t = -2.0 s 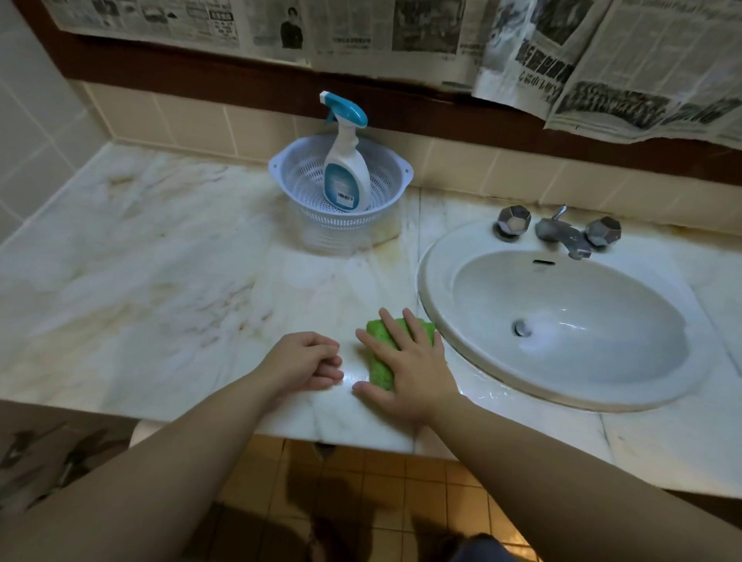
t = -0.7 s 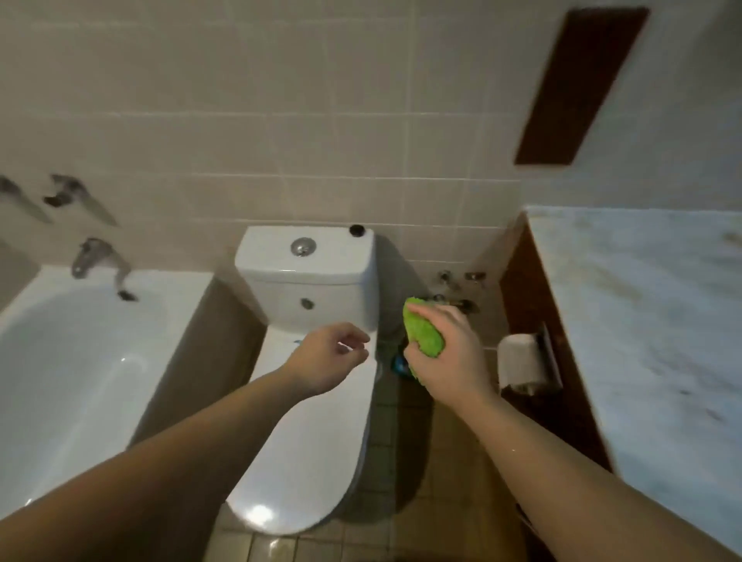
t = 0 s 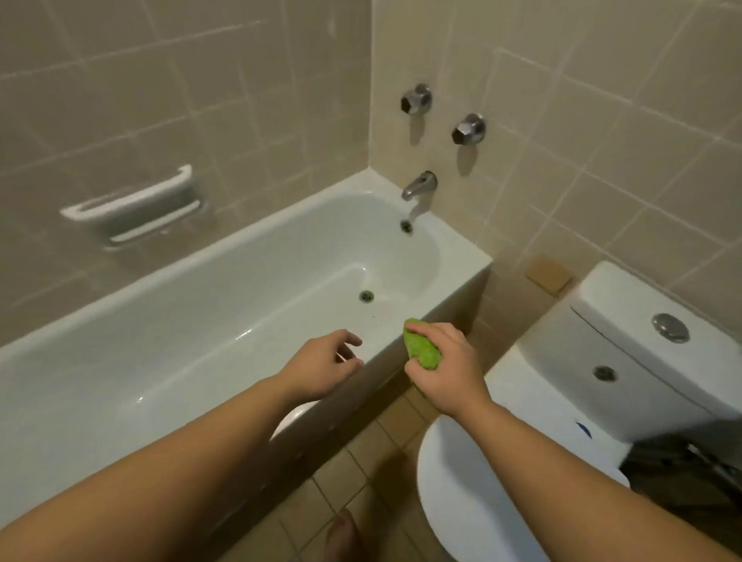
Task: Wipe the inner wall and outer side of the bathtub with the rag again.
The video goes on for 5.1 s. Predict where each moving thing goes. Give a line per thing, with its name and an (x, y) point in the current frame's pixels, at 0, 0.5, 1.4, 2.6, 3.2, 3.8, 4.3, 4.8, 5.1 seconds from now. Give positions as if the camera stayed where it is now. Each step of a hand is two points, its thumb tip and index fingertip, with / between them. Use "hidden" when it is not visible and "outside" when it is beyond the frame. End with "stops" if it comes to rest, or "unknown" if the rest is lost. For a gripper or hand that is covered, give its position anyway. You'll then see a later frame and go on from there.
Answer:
green rag: (422, 345) (224, 344) outside outside outside outside outside outside outside
left hand: (362, 358)/(361, 342) (172, 402)/(161, 388) outside outside outside outside outside outside outside
right hand: (411, 361)/(405, 326) (220, 362)/(206, 343) outside outside outside outside outside outside outside

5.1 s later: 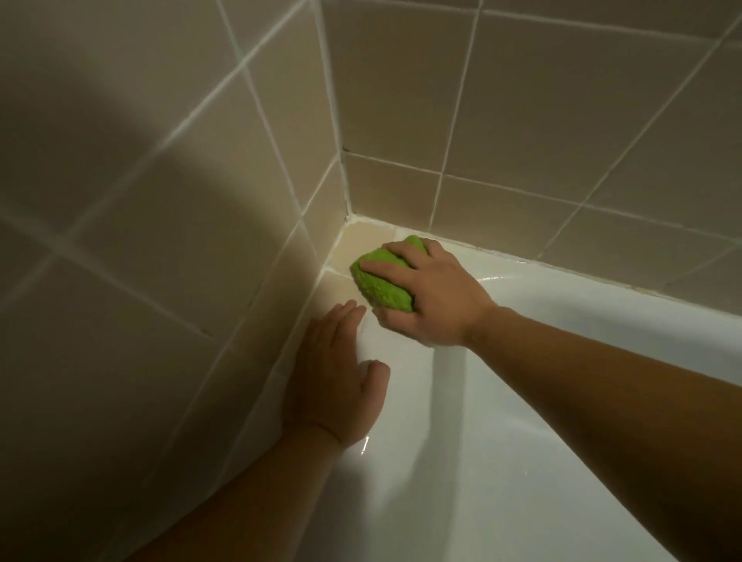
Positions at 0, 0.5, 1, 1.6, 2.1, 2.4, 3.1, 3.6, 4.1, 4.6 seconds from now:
green rag: (387, 275) (485, 275) (487, 268) (605, 296) outside outside outside outside outside outside
left hand: (372, 363)/(361, 310) (406, 341)/(392, 288) (424, 318)/(417, 271) (496, 299)/(512, 255) (578, 339)/(597, 275) (651, 359)/(669, 292) outside outside outside outside
right hand: (379, 310)/(365, 262) (471, 307)/(471, 259) (473, 300)/(480, 271) (605, 333)/(602, 304) outside outside outside outside outside outside

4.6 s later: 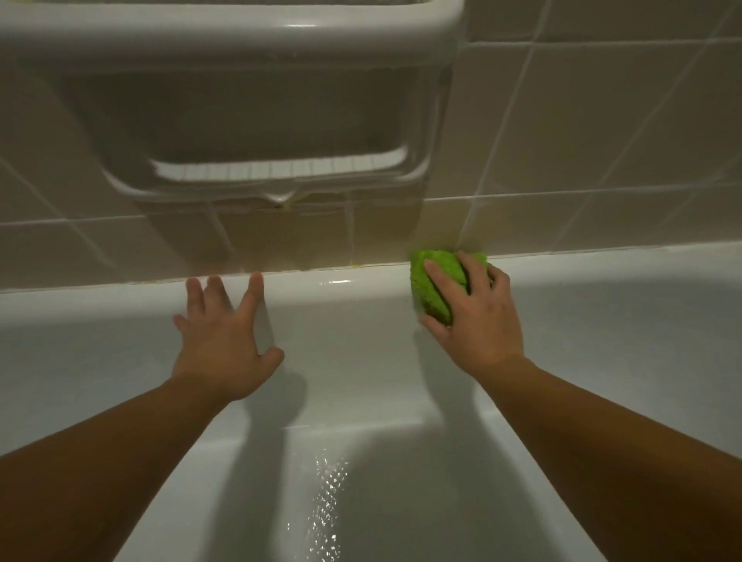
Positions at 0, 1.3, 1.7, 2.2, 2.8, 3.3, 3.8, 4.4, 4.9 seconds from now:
green rag: (442, 279) (229, 158) (328, 153) (292, 163) (284, 165) (232, 167) (204, 161) (167, 164) (338, 168)
left hand: (282, 343)/(250, 269) (97, 177)/outside (80, 187)/outside (81, 204)/outside (66, 213)/outside (76, 215)/outside (68, 211)/outside (73, 220)/outside (85, 207)/outside
right hand: (426, 311)/(432, 265) (184, 177)/(225, 147) (309, 164)/(336, 136) (270, 184)/(289, 146) (265, 188)/(277, 142) (214, 198)/(224, 152) (177, 184)/(192, 142) (141, 187)/(149, 138) (330, 199)/(330, 142)

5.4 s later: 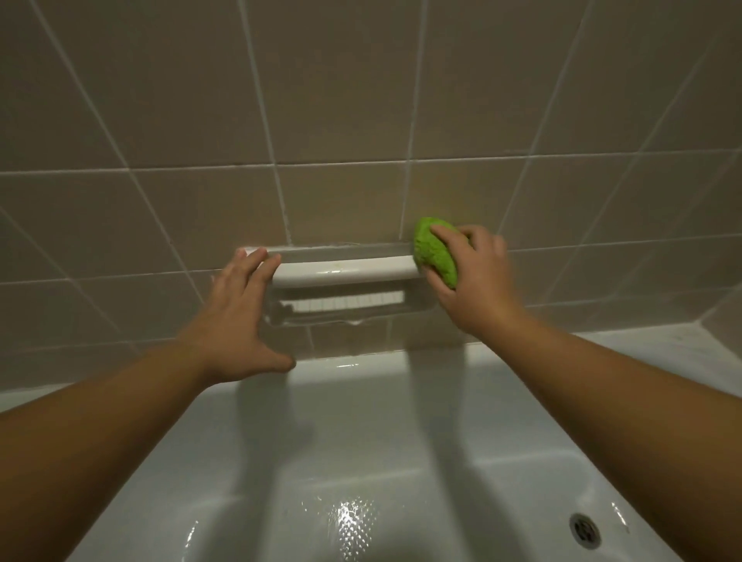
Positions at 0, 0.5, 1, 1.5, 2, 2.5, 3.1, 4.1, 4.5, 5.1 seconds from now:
green rag: (436, 248) (434, 252) (404, 256) (378, 268) (315, 274) (292, 273) (276, 274) (340, 319) (373, 317) (380, 316)
left hand: (292, 362)/(273, 254) (287, 359)/(274, 255) (294, 343)/(273, 253) (378, 279)/(372, 225) (317, 294)/(316, 242) (294, 297)/(288, 253) (280, 299)/(272, 254) (346, 322)/(329, 298) (380, 317)/(365, 288) (386, 318)/(370, 290)
right hand: (426, 268)/(437, 228) (425, 272)/(428, 230) (399, 282)/(390, 231) (399, 295)/(406, 240) (405, 271)/(414, 271) (387, 276)/(396, 275) (385, 275)/(388, 271) (414, 274)/(405, 249) (423, 273)/(405, 250) (422, 273)/(403, 252)

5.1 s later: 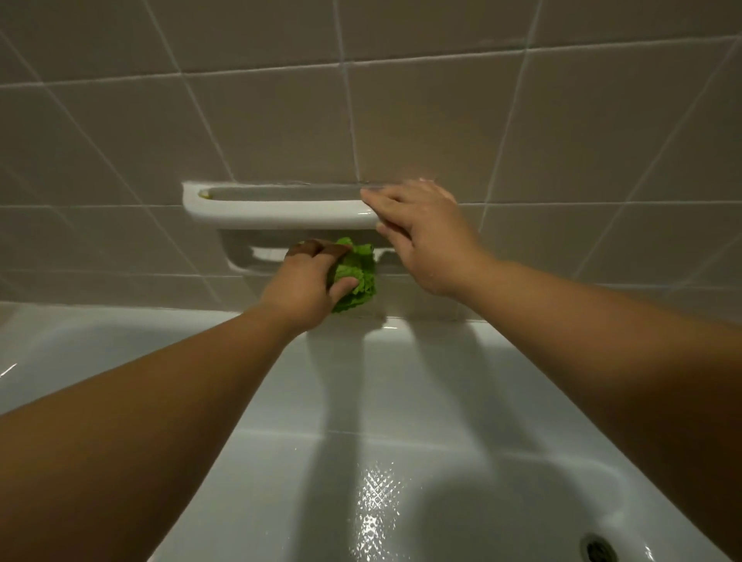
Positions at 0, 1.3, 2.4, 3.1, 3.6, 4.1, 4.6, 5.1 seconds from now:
green rag: (351, 273) (445, 336) (446, 335) (454, 337) (556, 344) (619, 347) (625, 339) (712, 344)
left hand: (355, 276)/(345, 244) (447, 352)/(448, 322) (451, 352)/(450, 321) (445, 369)/(423, 329) (452, 369)/(456, 324) (475, 365)/(476, 322) (530, 368)/(534, 324) (612, 376)/(616, 334)
right hand: (383, 224)/(365, 196) (532, 366)/(548, 346) (501, 363)/(493, 328) (451, 370)/(447, 333) (564, 361)/(553, 334) (634, 365)/(611, 333) (612, 367)/(611, 332) (683, 360)/(691, 335)

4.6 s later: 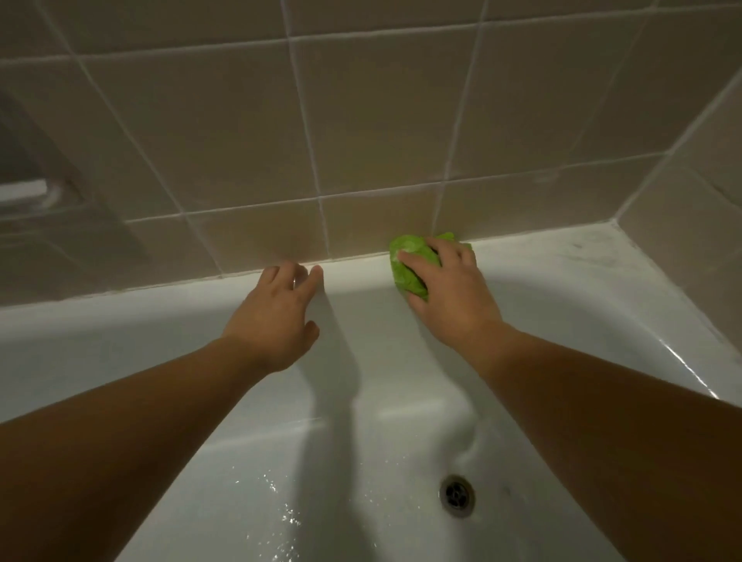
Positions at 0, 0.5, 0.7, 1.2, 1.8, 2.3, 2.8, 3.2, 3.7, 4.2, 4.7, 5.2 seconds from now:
green rag: (417, 261) (499, 248) (497, 249) (552, 243) (574, 245) (602, 261) (616, 264) (614, 261) (626, 288) (637, 307) (674, 357) (703, 397)
left hand: (319, 316)/(318, 262) (408, 306)/(410, 257) (443, 302)/(453, 250) (451, 316)/(476, 250) (466, 313)/(486, 252) (493, 315)/(513, 250) (506, 314)/(525, 249) (510, 314)/(530, 248) (540, 290)/(558, 248) (583, 308)/(596, 251) (602, 324)/(614, 266) (644, 362)/(662, 299)
right hand: (409, 295)/(403, 256) (475, 271)/(482, 243) (487, 270)/(484, 240) (537, 256)/(541, 234) (557, 260)/(565, 238) (584, 274)/(597, 252) (602, 275)/(616, 252) (600, 271)/(612, 246) (608, 304)/(626, 269) (620, 315)/(640, 271) (654, 376)/(668, 321) (681, 415)/(695, 358)

